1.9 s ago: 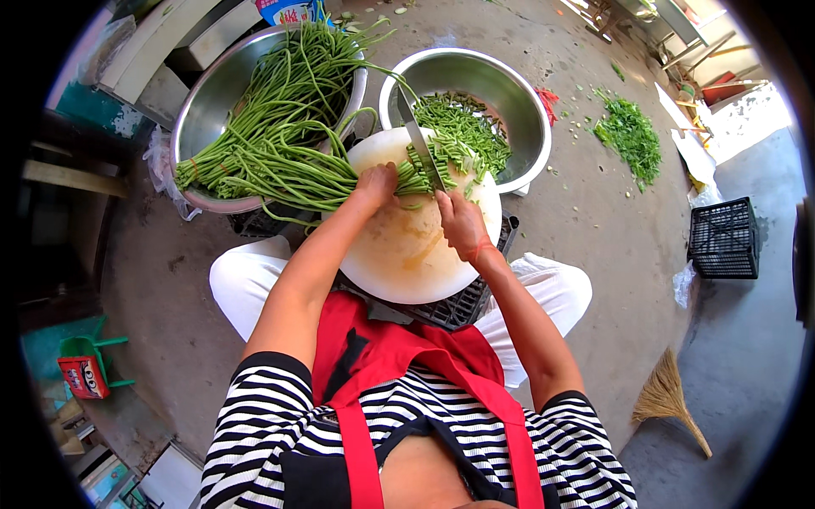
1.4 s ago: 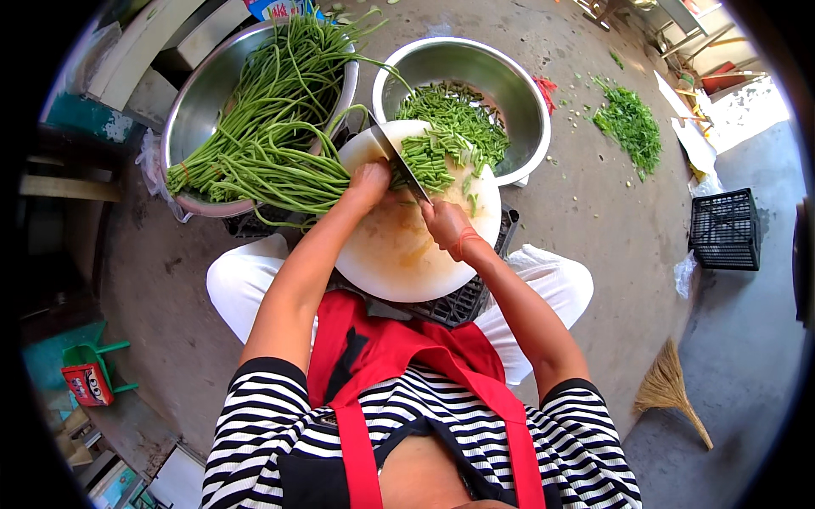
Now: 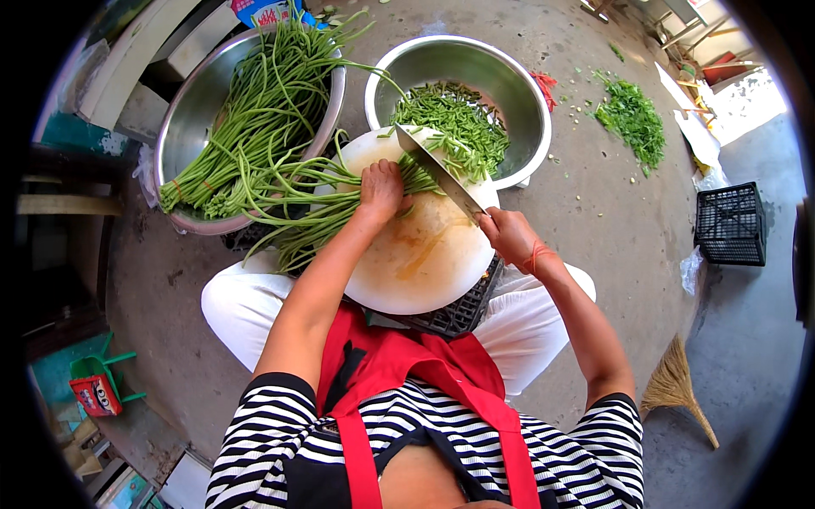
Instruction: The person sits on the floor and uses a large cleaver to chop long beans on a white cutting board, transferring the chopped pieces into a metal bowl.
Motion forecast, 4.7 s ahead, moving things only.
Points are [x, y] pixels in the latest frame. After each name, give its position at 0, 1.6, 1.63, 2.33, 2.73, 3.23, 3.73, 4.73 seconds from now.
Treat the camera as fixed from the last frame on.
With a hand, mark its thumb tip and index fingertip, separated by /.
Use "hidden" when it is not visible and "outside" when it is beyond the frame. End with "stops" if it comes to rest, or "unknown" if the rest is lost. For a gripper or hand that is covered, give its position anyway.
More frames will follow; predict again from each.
large steel cleaver: [441, 176] [399, 188] [393, 183] [434, 117] [439, 164] [433, 137] [399, 145] [418, 141]
bunch of green long beans: [334, 206] [317, 210] [318, 210] [355, 188] [347, 189] [353, 185] [345, 204] [352, 202]
left hand: [408, 198]/[391, 171] [373, 210]/[364, 188] [371, 207]/[363, 188] [428, 181]/[409, 156] [415, 189]/[398, 167] [403, 208]/[379, 159] [403, 206]/[387, 175] [405, 200]/[391, 177]
right hand: [477, 214]/[483, 228] [436, 236]/[442, 244] [429, 231]/[436, 240] [472, 168]/[475, 178] [481, 206]/[485, 214] [464, 191]/[465, 200] [427, 181]/[436, 183] [452, 179]/[458, 185]

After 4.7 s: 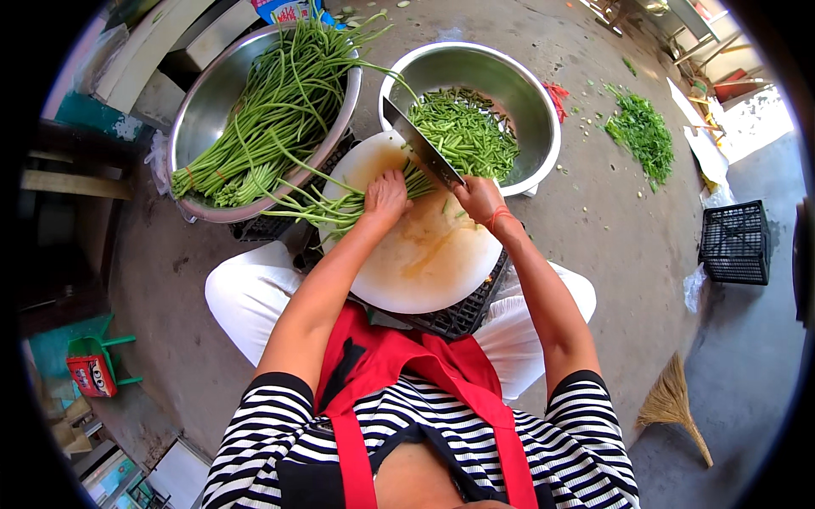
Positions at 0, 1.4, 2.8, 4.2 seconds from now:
large steel cleaver: [423, 145] [404, 165] [441, 157] [415, 179]
bunch of green long beans: [357, 204] [365, 209] [392, 187] [381, 206]
pile of chopped bean pieces: [466, 137] [454, 145] [463, 137] [448, 151]
left hand: [409, 204]/[396, 181] [409, 210]/[395, 189] [426, 206]/[398, 167] [391, 223]/[373, 192]
right hand: [454, 183]/[460, 190] [439, 207]/[447, 215] [482, 201]/[489, 209] [453, 227]/[460, 235]

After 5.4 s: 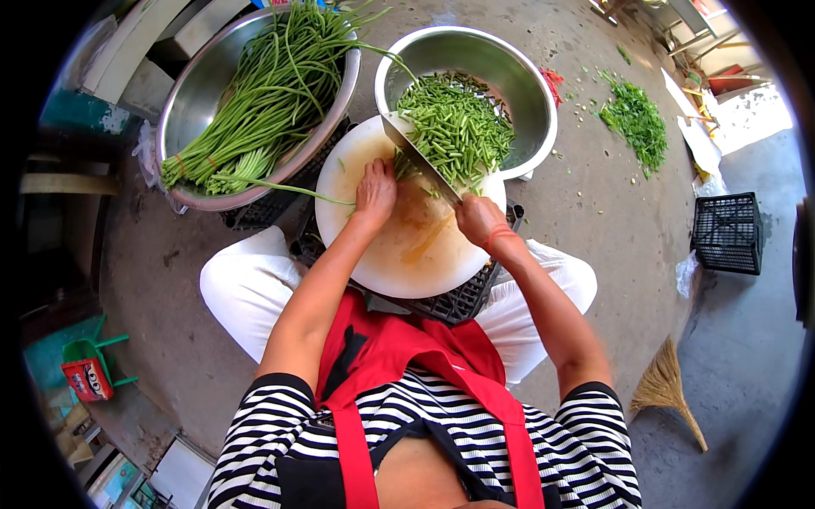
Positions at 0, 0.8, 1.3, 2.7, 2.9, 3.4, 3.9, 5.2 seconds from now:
large steel cleaver: [420, 159] [392, 151] [428, 183] [411, 188] [406, 170] [404, 178] [454, 103] [418, 203]
bunch of green long beans: [388, 178] [376, 190] [391, 195] [367, 212] [365, 213] [353, 220] [386, 189] [369, 195]
pile of chopped bean pieces: [456, 130] [456, 130] [456, 130] [456, 130] [456, 130] [456, 130] [464, 114] [448, 112]
left hand: [399, 183]/[387, 165] [386, 193]/[384, 178] [404, 198]/[396, 174] [377, 213]/[376, 205] [377, 217]/[372, 213] [369, 215]/[362, 212] [425, 171]/[426, 164] [218, 99]/[184, 106]
right hand: [460, 206]/[465, 214] [424, 189]/[434, 197] [469, 223]/[477, 227] [454, 228]/[461, 233] [441, 218]/[448, 222] [440, 218]/[444, 226] [487, 146]/[493, 152] [461, 255]/[454, 223]

